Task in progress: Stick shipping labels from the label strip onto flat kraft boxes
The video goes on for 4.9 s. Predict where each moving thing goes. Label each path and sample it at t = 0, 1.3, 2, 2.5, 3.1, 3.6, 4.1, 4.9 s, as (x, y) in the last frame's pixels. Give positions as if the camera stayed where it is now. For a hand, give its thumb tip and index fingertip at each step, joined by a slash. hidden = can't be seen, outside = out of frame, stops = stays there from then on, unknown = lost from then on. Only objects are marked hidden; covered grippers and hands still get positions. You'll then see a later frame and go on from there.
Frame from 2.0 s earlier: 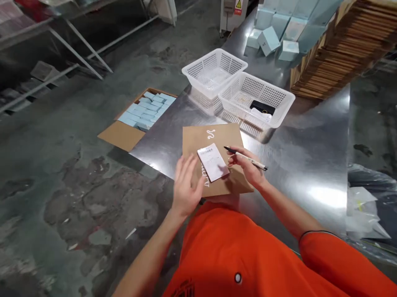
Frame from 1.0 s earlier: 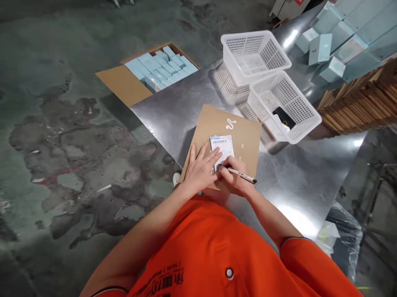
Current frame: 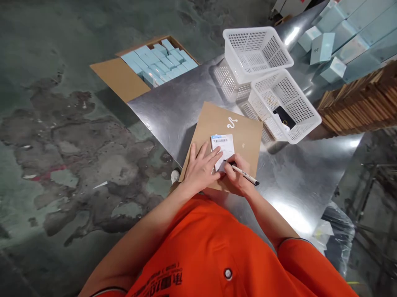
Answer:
black and white pen: (242, 172) (244, 174) (236, 163) (284, 111) (279, 103) (272, 101) (256, 143) hidden
folded strip of shipping labels: (223, 151) (223, 151) (225, 153) (220, 159) (219, 166) (243, 141) (242, 152) (168, 191)
left hand: (220, 170)/(224, 153) (220, 171)/(224, 153) (221, 170)/(223, 150) (220, 160)/(214, 154) (219, 165)/(211, 161) (247, 124)/(238, 103) (254, 105)/(242, 92) (145, 186)/(159, 180)
right hand: (227, 164)/(229, 167) (228, 166)/(229, 169) (229, 153)/(232, 149) (294, 110)/(296, 103) (281, 122)/(278, 126) (267, 107)/(268, 106) (253, 149)/(249, 147) (186, 178)/(189, 181)

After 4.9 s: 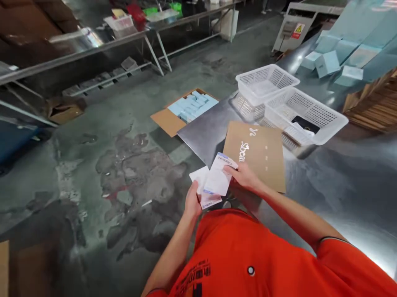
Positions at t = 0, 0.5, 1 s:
folded strip of shipping labels: (212, 181) (200, 210) (211, 201)
right hand: (225, 169)/(226, 174) (220, 217)/(215, 218) (220, 208)/(218, 209)

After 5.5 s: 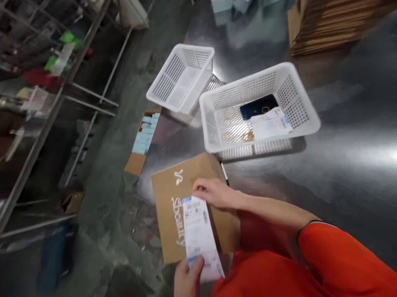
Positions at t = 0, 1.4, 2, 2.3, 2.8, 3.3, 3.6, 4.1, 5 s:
folded strip of shipping labels: (201, 239) (191, 260) outside outside outside (179, 282) (195, 290) outside (182, 264)
flat kraft box: (194, 206) (194, 206) (194, 206) (194, 206) (194, 206) (194, 206) (234, 185) (300, 202) (300, 202)
white shipping label: hidden hidden hidden (207, 233) (201, 193) (198, 199) (237, 189) (294, 216) (294, 216)
left hand: (200, 245)/(200, 251) (205, 284)/(211, 266) outside/(183, 287) outside/(194, 284) outside/(175, 269) (173, 279)/(180, 258) (184, 293)/(194, 267) outside/(195, 294) (179, 277)/(182, 259)
right hand: (194, 196)/(194, 198) (195, 283)/(205, 280) outside/(200, 277) (196, 272)/(203, 252) (194, 207)/(193, 188) (201, 230)/(196, 213) (277, 217)/(279, 195) outside/(203, 292) (184, 214)/(179, 199)

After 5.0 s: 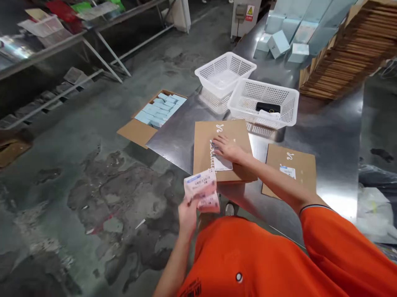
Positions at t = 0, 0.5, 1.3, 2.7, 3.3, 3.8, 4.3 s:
folded strip of shipping labels: (202, 191) (211, 189) (226, 185) (241, 193) (213, 181) (243, 195) (233, 200)
flat kraft box: (223, 150) (227, 151) (292, 175) (292, 175) (292, 175) hidden hidden
flat kraft box: hidden hidden (230, 152) (230, 152) (230, 152) (293, 174) (295, 173)
white shipping label: (221, 155) (229, 158) (293, 177) (293, 177) (293, 177) hidden hidden
white shipping label: hidden hidden hidden (234, 158) (227, 153) (292, 175) (293, 174)
right hand: (216, 153)/(214, 143) (261, 160)/(266, 150) (319, 181)/(324, 172) (235, 153)/(234, 149) (225, 168)/(221, 156) (304, 179)/(315, 172) (234, 186)/(234, 188)

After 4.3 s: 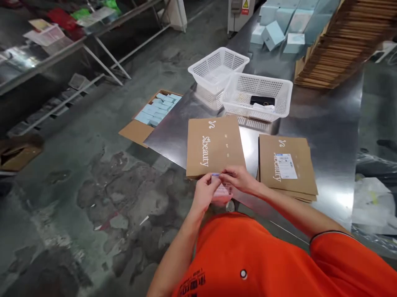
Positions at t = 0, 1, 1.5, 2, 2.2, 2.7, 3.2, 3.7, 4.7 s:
folded strip of shipping labels: (220, 189) (189, 180) (217, 178) (236, 188) (224, 194) (216, 192) (195, 177) (228, 188) (215, 177)
flat kraft box: (215, 146) (215, 146) (233, 148) (283, 162) (283, 162) (283, 162) (283, 162) hidden hidden
flat kraft box: hidden hidden (214, 146) (214, 146) (214, 146) (214, 146) (214, 146) (282, 161) (275, 160)
white shipping label: hidden (213, 150) (235, 151) (278, 163) (278, 163) (278, 163) (278, 163) hidden hidden
white shipping label: hidden hidden hidden hidden hidden (211, 151) (213, 150) (281, 165) (272, 163)
left hand: (223, 181)/(221, 175) (194, 188)/(195, 187) (217, 188)/(219, 188) (233, 197)/(232, 195) (222, 189)/(219, 177) (216, 200)/(215, 198) (198, 182)/(198, 180) (232, 192)/(232, 193) (210, 177)/(212, 180)
right hand: (221, 176)/(222, 178) (206, 147)/(205, 137) (262, 149)/(268, 140) (243, 172)/(240, 162) (225, 176)/(231, 179) (212, 146)/(212, 136) (218, 161)/(219, 149) (283, 166)/(292, 154) (211, 155)/(213, 158)

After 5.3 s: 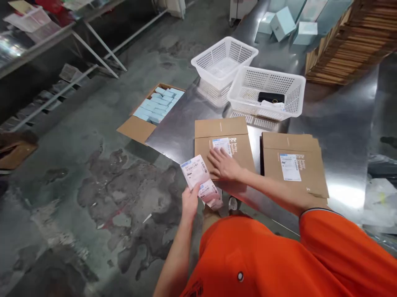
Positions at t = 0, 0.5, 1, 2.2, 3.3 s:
folded strip of shipping labels: (201, 181) (236, 186) (245, 200) (212, 182) (228, 182)
flat kraft box: (223, 148) (269, 149) (301, 165) (301, 165) hidden
flat kraft box: hidden (245, 154) (245, 154) (229, 149) (297, 165)
white shipping label: (222, 150) (273, 153) (300, 168) (300, 168) hidden
white shipping label: hidden hidden hidden (234, 152) (298, 168)
left hand: (199, 186)/(199, 183) (237, 193)/(236, 190) (243, 200)/(236, 186) (218, 191)/(218, 190) unknown
right hand: (214, 168)/(211, 155) (301, 162)/(300, 157) (244, 181)/(243, 181) (254, 153)/(259, 144) (223, 162)/(225, 163)

